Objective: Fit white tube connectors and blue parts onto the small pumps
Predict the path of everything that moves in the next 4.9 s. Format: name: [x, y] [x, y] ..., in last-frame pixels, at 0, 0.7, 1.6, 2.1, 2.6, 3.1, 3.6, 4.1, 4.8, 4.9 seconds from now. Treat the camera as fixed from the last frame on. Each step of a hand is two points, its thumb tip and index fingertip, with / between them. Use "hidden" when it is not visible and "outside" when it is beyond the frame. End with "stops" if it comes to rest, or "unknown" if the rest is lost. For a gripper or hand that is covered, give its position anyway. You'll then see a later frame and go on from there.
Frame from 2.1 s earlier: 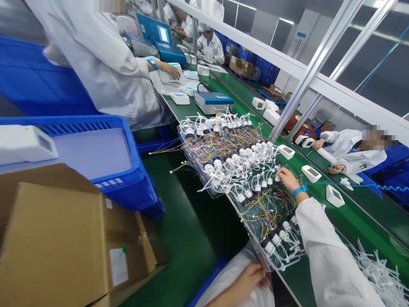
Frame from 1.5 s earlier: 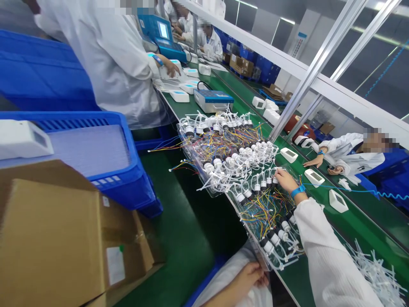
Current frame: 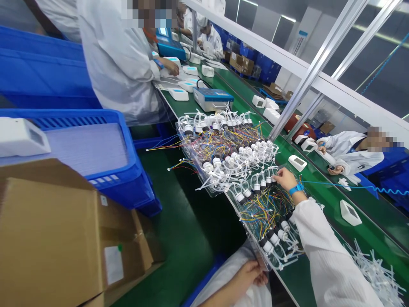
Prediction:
small white and black pump with wires: hidden hidden [334, 255] [333, 259] [348, 263] [368, 272] [361, 272] [358, 290] [340, 284] [339, 279]
left hand: [266, 266]/[264, 272] [266, 266]/[264, 271] [266, 272]/[260, 275] [268, 278]/[261, 281] outside [314, 274]/[312, 263] [315, 273]/[312, 276] [316, 284]/[326, 284] [318, 289]/[322, 274] [309, 271]/[311, 263]
right hand: [274, 176]/[276, 174] [267, 180]/[266, 176] [329, 208]/[322, 204] [325, 257]/[322, 246] [335, 254]/[331, 246] [373, 272]/[356, 258] [369, 271]/[354, 258] [343, 267]/[334, 258] [325, 271]/[318, 270] [330, 267]/[322, 265]

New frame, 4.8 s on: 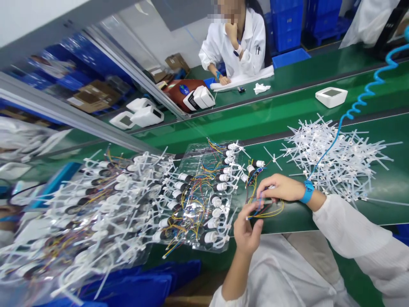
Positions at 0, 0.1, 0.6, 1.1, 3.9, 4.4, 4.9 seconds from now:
small white and black pump with wires: [273, 191] [273, 187] [275, 182] [275, 182] hidden hidden [266, 180]
left hand: [259, 217]/[256, 203] [255, 207]/[253, 199] [252, 201]/[256, 193] [262, 199]/[255, 189] unknown
right hand: [258, 196]/[257, 200] [259, 189]/[257, 192] [261, 183]/[260, 186] [262, 183]/[261, 187] unknown

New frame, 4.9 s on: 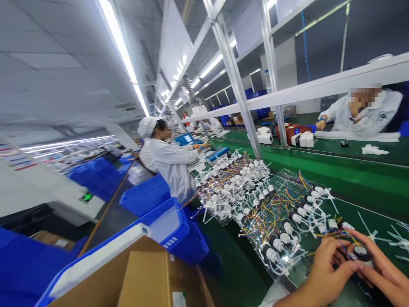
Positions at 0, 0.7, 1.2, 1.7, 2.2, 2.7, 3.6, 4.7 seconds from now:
small white and black pump with wires: [360, 252] [342, 249] [338, 242] [340, 245] [340, 244] [341, 243] [347, 259] [335, 250]
white cross-shaped tube connector: [372, 236] [372, 236] [368, 235] [363, 240] [376, 237] [366, 244] [360, 241] [341, 234]
left hand: [359, 270]/[351, 246] [339, 248]/[335, 240] [336, 242]/[331, 234] [338, 244]/[334, 237] [340, 243]/[334, 237] [343, 245]/[333, 239] [355, 261]/[348, 257] [338, 249]/[335, 249]
right hand: [353, 257]/[348, 229] [353, 254]/[341, 230] [371, 246]/[368, 230] [368, 243]/[363, 242] [379, 235]/[376, 236] [375, 244]/[359, 235] [373, 245]/[366, 243] [363, 252]/[352, 251]

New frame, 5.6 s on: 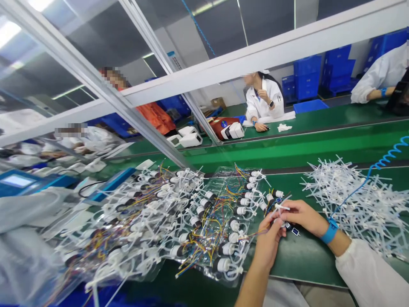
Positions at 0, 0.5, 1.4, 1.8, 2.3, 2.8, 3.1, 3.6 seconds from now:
white cross-shaped tube connector: [279, 206] [286, 193] [291, 202] [291, 201] [291, 202] [291, 204] stops
right hand: [279, 218]/[278, 220] [282, 201]/[284, 203] [282, 211]/[285, 210] [281, 211]/[285, 211] [280, 214]/[280, 205] [281, 215]/[284, 208] [282, 215]/[284, 210] [280, 216]/[283, 214]

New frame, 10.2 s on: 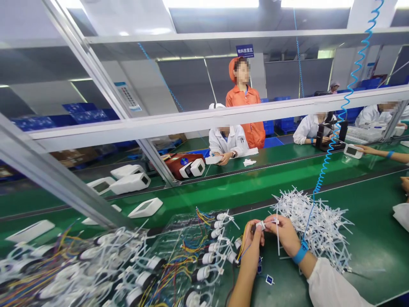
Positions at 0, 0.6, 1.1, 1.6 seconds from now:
small white and black pump with wires: [259, 226] [258, 222] [250, 222] [251, 221]
white cross-shaped tube connector: [277, 222] [276, 220] [265, 214] [266, 214]
left hand: [260, 223]/[260, 224] [259, 223]/[255, 220] [250, 221]/[248, 219] [252, 220]/[249, 217]

